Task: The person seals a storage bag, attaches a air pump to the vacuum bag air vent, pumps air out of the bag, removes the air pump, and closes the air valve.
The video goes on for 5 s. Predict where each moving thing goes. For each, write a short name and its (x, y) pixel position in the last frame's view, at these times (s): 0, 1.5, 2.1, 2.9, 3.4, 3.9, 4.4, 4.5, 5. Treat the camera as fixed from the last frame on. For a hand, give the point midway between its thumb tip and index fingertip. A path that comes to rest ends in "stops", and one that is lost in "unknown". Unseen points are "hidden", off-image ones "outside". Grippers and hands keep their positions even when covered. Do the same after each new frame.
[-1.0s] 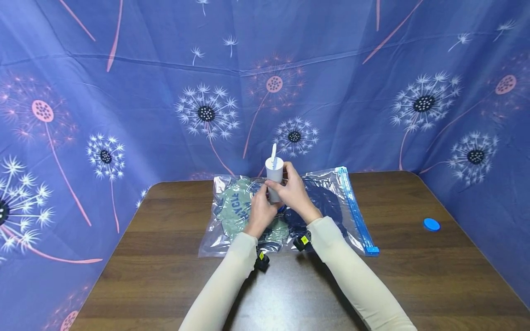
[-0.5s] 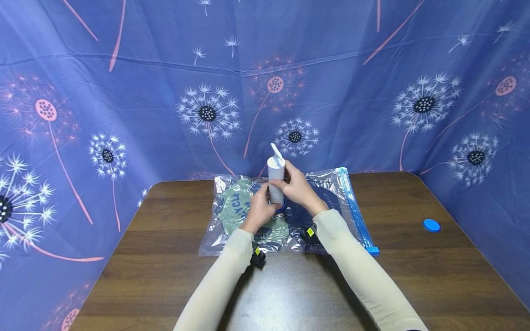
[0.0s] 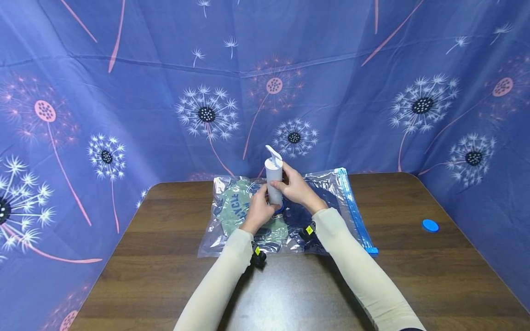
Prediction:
white hand air pump: (274, 178) (274, 178) (274, 178) (275, 178) (275, 179) (275, 178) (275, 179) (276, 180) (285, 174)
left hand: (282, 197) (281, 194) (279, 192) (279, 193) (279, 194) (283, 196) (277, 201) (273, 204) (259, 223)
right hand: (276, 172) (275, 167) (276, 165) (277, 166) (277, 165) (277, 167) (278, 166) (278, 165) (288, 159)

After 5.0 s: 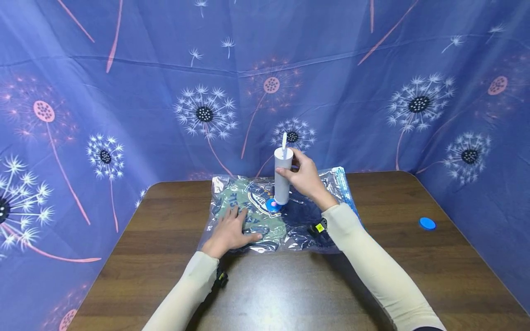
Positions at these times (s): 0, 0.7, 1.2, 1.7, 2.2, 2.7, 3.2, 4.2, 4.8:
white hand air pump: (282, 173) (355, 175) (382, 177) (387, 175) (387, 177) (390, 179) (387, 182) (381, 189) (378, 188)
right hand: (285, 158) (372, 156) (403, 161) (408, 161) (411, 163) (414, 165) unknown

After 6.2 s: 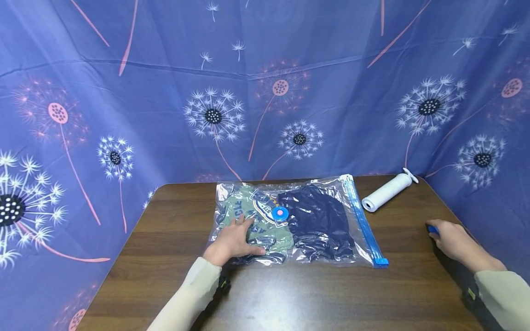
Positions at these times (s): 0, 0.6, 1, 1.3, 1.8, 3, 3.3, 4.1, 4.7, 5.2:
round blue valve cap: (432, 230) (401, 207) (312, 202) (288, 210) (279, 223) stops
left hand: (264, 237) (263, 244) (263, 245) (264, 246) (264, 246) (263, 244) (263, 244) (260, 247) (269, 243) (269, 244)
right hand: (441, 231) (402, 207) (313, 203) (290, 212) (280, 228) stops

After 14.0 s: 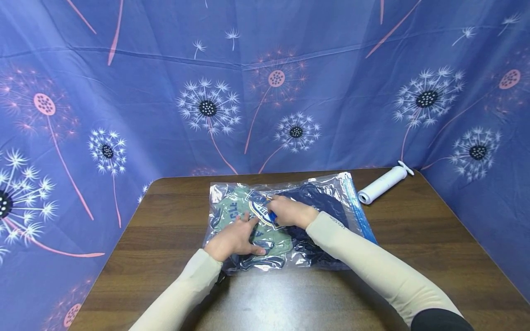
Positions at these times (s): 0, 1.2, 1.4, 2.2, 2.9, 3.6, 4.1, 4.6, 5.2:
right hand: (278, 219) (278, 218) (278, 218) (280, 218) (279, 219) (279, 219) (278, 219) (317, 245) (334, 251)

